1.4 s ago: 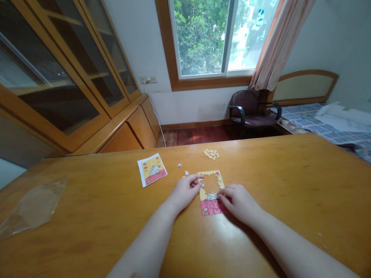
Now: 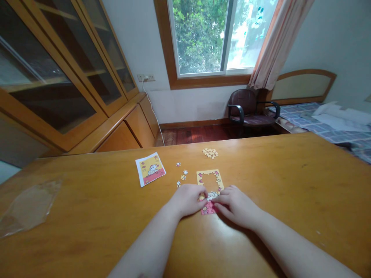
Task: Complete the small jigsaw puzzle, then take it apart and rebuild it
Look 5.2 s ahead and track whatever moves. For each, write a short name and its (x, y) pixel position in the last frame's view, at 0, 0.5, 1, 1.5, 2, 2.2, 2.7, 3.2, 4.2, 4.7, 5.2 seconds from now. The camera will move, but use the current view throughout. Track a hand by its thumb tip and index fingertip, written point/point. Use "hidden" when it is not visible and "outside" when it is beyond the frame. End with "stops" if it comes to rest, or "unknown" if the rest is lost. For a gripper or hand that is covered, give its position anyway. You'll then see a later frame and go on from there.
white jigsaw piece: (209, 197) (210, 195) (210, 193) (211, 192) stops
left hand: (206, 201)/(207, 199) (205, 195)/(206, 194) (206, 192)/(206, 192) (208, 194)/(208, 194) (207, 194)/(208, 193) stops
right hand: (216, 204)/(211, 205) (216, 201)/(212, 203) (217, 198)/(213, 199) (218, 196)/(214, 197) (218, 194)/(215, 194) (218, 194)/(215, 195) (219, 194)/(216, 194) stops

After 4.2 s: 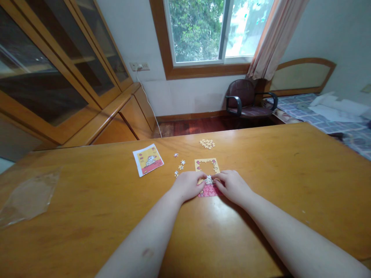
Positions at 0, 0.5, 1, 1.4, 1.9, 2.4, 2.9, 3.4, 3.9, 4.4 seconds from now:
white jigsaw piece with dark markings: (176, 174) (176, 174) (176, 174) (176, 174) (176, 174) (176, 174) (177, 174) (180, 174) (184, 174) (185, 177)
left hand: (204, 182)/(207, 178) (203, 179)/(205, 176) (203, 182)/(205, 178) (196, 173)/(196, 166) (197, 174)/(197, 168) (171, 166)/(172, 167) (178, 175)/(174, 174) (178, 176)/(179, 172) (184, 172)/(182, 171) (181, 170)/(179, 169)
right hand: (216, 180)/(211, 180) (217, 178)/(213, 178) (216, 180)/(212, 180) (220, 174)/(217, 171) stops

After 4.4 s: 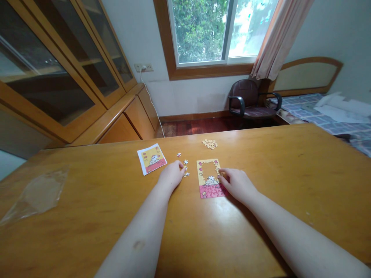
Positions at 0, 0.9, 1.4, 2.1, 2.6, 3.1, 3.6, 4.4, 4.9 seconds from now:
yellow and white jigsaw piece: (185, 168) (191, 168) (191, 168) (200, 173) (205, 177) (203, 179) (203, 180) (206, 179) (207, 180)
left hand: (184, 169)/(182, 169) (193, 174)/(192, 167) (190, 170)/(190, 169) (199, 175)/(203, 172) (202, 178)/(207, 177) (200, 181)/(202, 178) (200, 183)/(201, 179) (204, 181)/(204, 178) (201, 181)/(206, 182)
right hand: (220, 176)/(219, 172) (220, 176)/(219, 173) (221, 177)/(219, 174) (220, 177)/(219, 174) (220, 177)/(219, 174) (220, 177)/(219, 173) (219, 179)/(217, 174) (215, 186)/(213, 182) (215, 186)/(213, 182)

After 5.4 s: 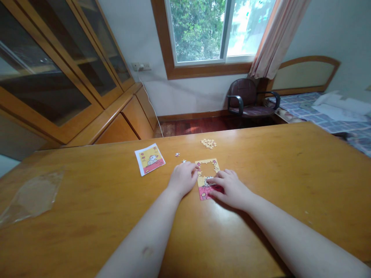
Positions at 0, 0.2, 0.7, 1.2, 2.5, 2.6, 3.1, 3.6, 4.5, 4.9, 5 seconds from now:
white jigsaw piece: (184, 161) (184, 161) (186, 163) (187, 167) (189, 172) (189, 172) (204, 179) (207, 180) (211, 180) stops
pinkish white jigsaw piece: (177, 154) (177, 155) (185, 160) (187, 162) stops
left hand: (195, 171)/(198, 170) (183, 162)/(179, 154) (186, 166)/(189, 161) (183, 165)/(186, 163) (186, 175)/(188, 173) (186, 174)/(189, 173) (201, 182)/(205, 182) (202, 185)/(203, 183) (208, 182)/(208, 179) (205, 185)/(206, 186) (205, 184)/(207, 185)
right hand: (209, 193)/(207, 183) (210, 191)/(208, 182) (210, 189)/(209, 182) (211, 188)/(211, 183) (218, 176)/(216, 177) (218, 176)/(216, 178) (217, 176)/(216, 180) (213, 184)/(213, 183) (221, 177)/(217, 176) (218, 184)/(217, 188) (218, 185)/(217, 189)

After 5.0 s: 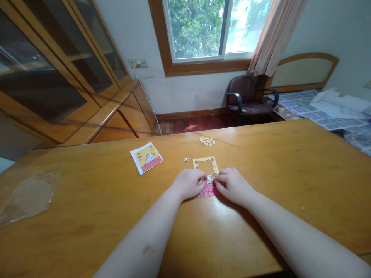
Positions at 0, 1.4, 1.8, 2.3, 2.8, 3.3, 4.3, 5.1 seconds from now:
left hand: (204, 182)/(206, 183) (207, 183)/(211, 178) (206, 183)/(211, 177) (207, 183)/(211, 177) (207, 184)/(213, 178) (190, 164)/(192, 159) (182, 166)/(187, 163) (185, 168)/(185, 166)
right hand: (217, 182)/(216, 187) (218, 179)/(216, 183) (218, 178)/(216, 182) (217, 179)/(215, 182) (218, 178)/(213, 179) stops

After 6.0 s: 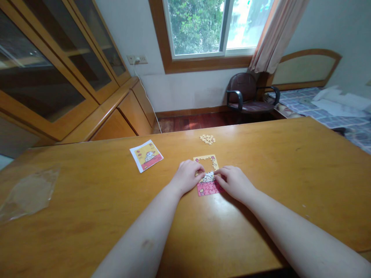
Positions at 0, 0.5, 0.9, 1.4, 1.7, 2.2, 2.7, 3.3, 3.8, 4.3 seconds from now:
left hand: (204, 175)/(203, 175) (204, 177)/(203, 175) (205, 178)/(205, 179) (204, 177)/(205, 177) (205, 178)/(205, 180) (205, 179)/(207, 179) (205, 179)/(208, 176) (206, 178)/(209, 175) (202, 173)/(205, 170) (194, 167)/(195, 167)
right hand: (216, 176)/(214, 177) (216, 176)/(214, 178) (216, 176)/(214, 178) (216, 176)/(214, 177) (213, 180)/(213, 173) (213, 181)/(212, 173) (213, 181)/(212, 172) (213, 181)/(212, 172) (211, 182)/(209, 171) (209, 184)/(207, 172)

